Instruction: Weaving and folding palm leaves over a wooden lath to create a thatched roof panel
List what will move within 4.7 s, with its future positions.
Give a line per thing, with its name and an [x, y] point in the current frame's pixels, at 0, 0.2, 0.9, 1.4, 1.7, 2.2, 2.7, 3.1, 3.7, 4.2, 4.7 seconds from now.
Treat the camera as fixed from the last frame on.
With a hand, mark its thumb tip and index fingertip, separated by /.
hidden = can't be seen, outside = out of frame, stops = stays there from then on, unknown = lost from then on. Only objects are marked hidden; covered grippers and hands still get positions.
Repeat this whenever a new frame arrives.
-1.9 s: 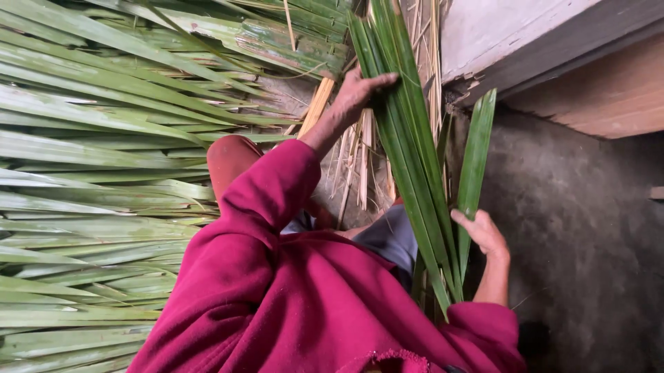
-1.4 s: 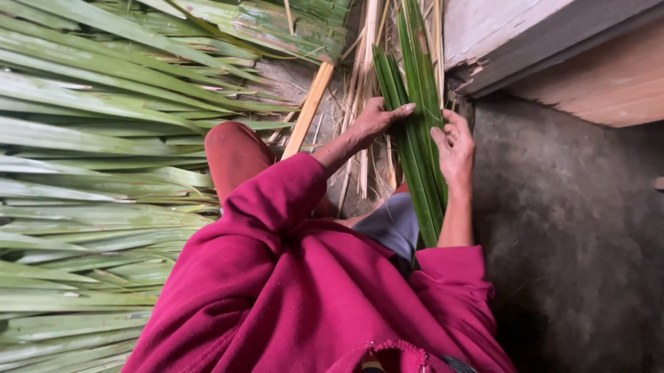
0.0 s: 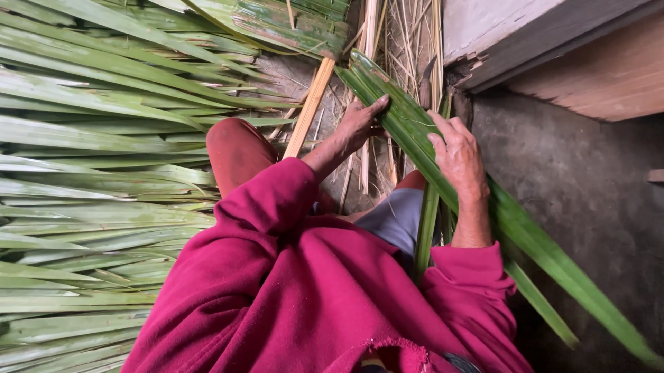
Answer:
bunch of green palm leaves: [436, 155] [438, 154] [334, 87] [331, 90] [327, 88] [328, 91] stops
left hand: [386, 94]/[387, 104] [375, 93]/[376, 103] [258, 58]/[263, 71] [250, 55]/[256, 66] [254, 57]/[254, 68] [294, 68]/[303, 78] [297, 70]/[302, 82] [301, 70]/[304, 85] [303, 73]/[305, 92] [303, 77]/[305, 83] [301, 76]/[304, 89]
right hand: [432, 137]/[429, 111] [424, 128]/[419, 104] [341, 85]/[342, 68] [334, 85]/[334, 76] [334, 83]/[332, 73] [337, 86]/[331, 75] [339, 88]/[333, 75] [340, 89]/[335, 76] [342, 90]/[336, 77] [342, 95]/[337, 81] [341, 96]/[337, 83]

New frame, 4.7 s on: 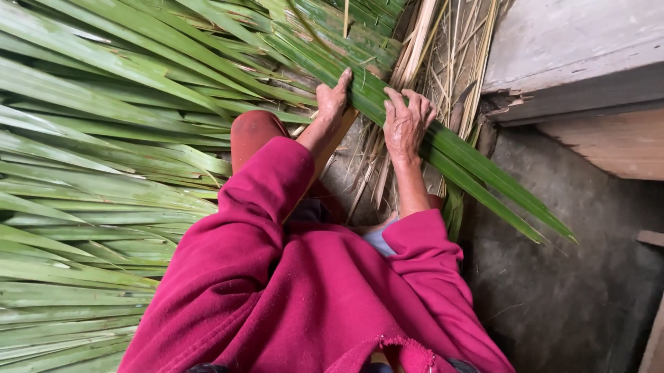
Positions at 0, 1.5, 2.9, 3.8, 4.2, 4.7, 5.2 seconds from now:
bunch of green palm leaves: [373, 98] [369, 94] [364, 94] [364, 91] [363, 89] [359, 83] [345, 70]
wooden lath with thatch panel: [345, 122] [345, 122] [345, 122] [345, 122] [345, 122] [359, 123] [355, 125]
left hand: [349, 73]/[347, 87] [355, 74]/[353, 87] [359, 78]/[359, 93] [361, 79]/[355, 91] [363, 80]/[356, 92] [353, 77]/[346, 94] [340, 61]/[327, 58]
right hand: [388, 103]/[388, 88] [377, 97]/[392, 93] [371, 90]/[383, 110] [371, 89]/[376, 100] [371, 84]/[375, 88] [377, 78]/[381, 81] [376, 85]/[369, 81]

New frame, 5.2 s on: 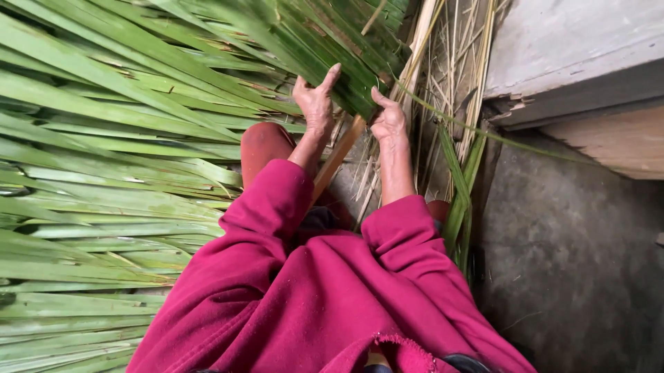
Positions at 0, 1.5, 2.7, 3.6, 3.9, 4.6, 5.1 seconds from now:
bunch of green palm leaves: [342, 78] [322, 87] [323, 79] [327, 63] [322, 67] [319, 58] [323, 51]
wooden lath with thatch panel: [354, 131] [344, 127] [346, 120] [349, 118] [349, 117] [352, 117] [356, 107]
left hand: [337, 70]/[324, 67] [298, 70]/[301, 74] [298, 59]/[304, 65] [313, 34]/[314, 45] [309, 41]/[314, 65] [357, 66]/[355, 74] [358, 58]/[358, 61]
right hand: [375, 90]/[367, 87] [399, 72]/[401, 70] [401, 44]/[393, 36] [375, 74]/[375, 71] [371, 71]/[387, 71] [373, 71]/[376, 59] [377, 62]/[381, 55]

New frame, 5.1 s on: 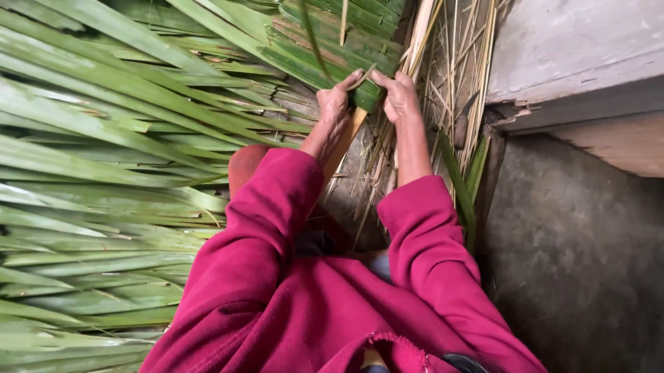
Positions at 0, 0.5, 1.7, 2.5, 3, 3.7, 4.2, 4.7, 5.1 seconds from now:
wooden lath with thatch panel: [356, 119] [359, 118] [356, 113] [355, 114] [356, 113] [355, 114] [354, 113] [355, 111] [354, 105]
long thin binding strip: [314, 47] [322, 25] [280, 139] [291, 157] [290, 157] [292, 163] [277, 141] [280, 163] [253, 134]
left hand: [355, 74]/[356, 77] [360, 69]/[359, 74] [354, 65]/[351, 82] [356, 67]/[352, 82] [355, 66]/[352, 83] [354, 67]/[355, 81] [353, 67]/[353, 81] [355, 65]/[355, 73] [354, 59]/[353, 57]
right hand: [374, 76]/[378, 69] [374, 16]/[379, 1] [407, 38]/[409, 40] [387, 50]/[389, 49] [383, 56]/[384, 46] [377, 60]/[381, 55] [373, 64]/[375, 63] [377, 48]/[389, 47] [388, 70]/[376, 64]

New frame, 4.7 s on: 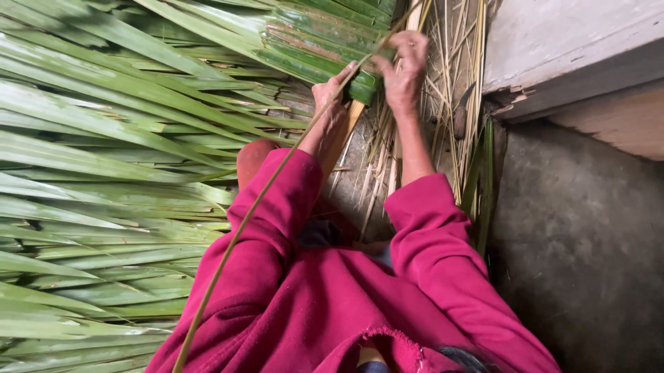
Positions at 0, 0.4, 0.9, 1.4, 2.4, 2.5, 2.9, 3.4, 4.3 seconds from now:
long thin binding strip: [280, 168] [254, 141] [268, 144] [240, 186] [234, 196] [234, 197] [229, 199] [240, 195] [222, 221]
left hand: [351, 66]/[352, 74] [350, 60]/[348, 58] [346, 55]/[344, 58] [359, 71]/[355, 55] [352, 62]/[349, 71] [350, 61]/[345, 67] [351, 64]/[350, 72] [343, 73]/[339, 82] [344, 73]/[344, 89]
right hand: [371, 48]/[383, 46] [385, 69]/[372, 64] [382, 141]/[375, 133] [402, 103]/[375, 86] [367, 79]/[364, 87] [366, 81]/[362, 85] [371, 85]/[367, 95] [373, 89]/[364, 89] [354, 86]/[356, 85]

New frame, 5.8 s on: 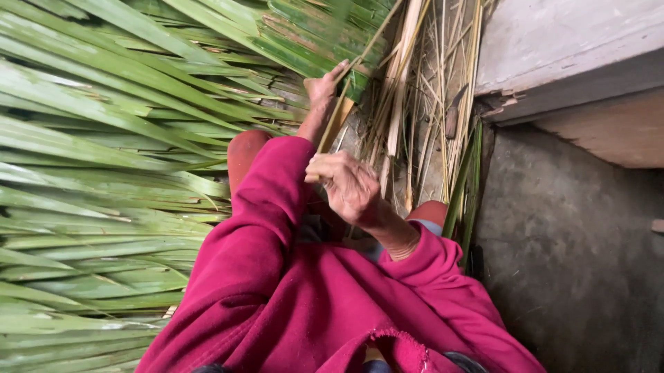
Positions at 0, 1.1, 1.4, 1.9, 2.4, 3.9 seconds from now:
long thin binding strip: [368, 47] [380, 41] [358, 61] [346, 79] [303, 102] [370, 41]
right hand: [310, 170]/[309, 172] [380, 24]/[386, 17] [358, 37]/[367, 29] [354, 46]/[359, 39] [338, 89]/[342, 74] [343, 86]/[338, 86]

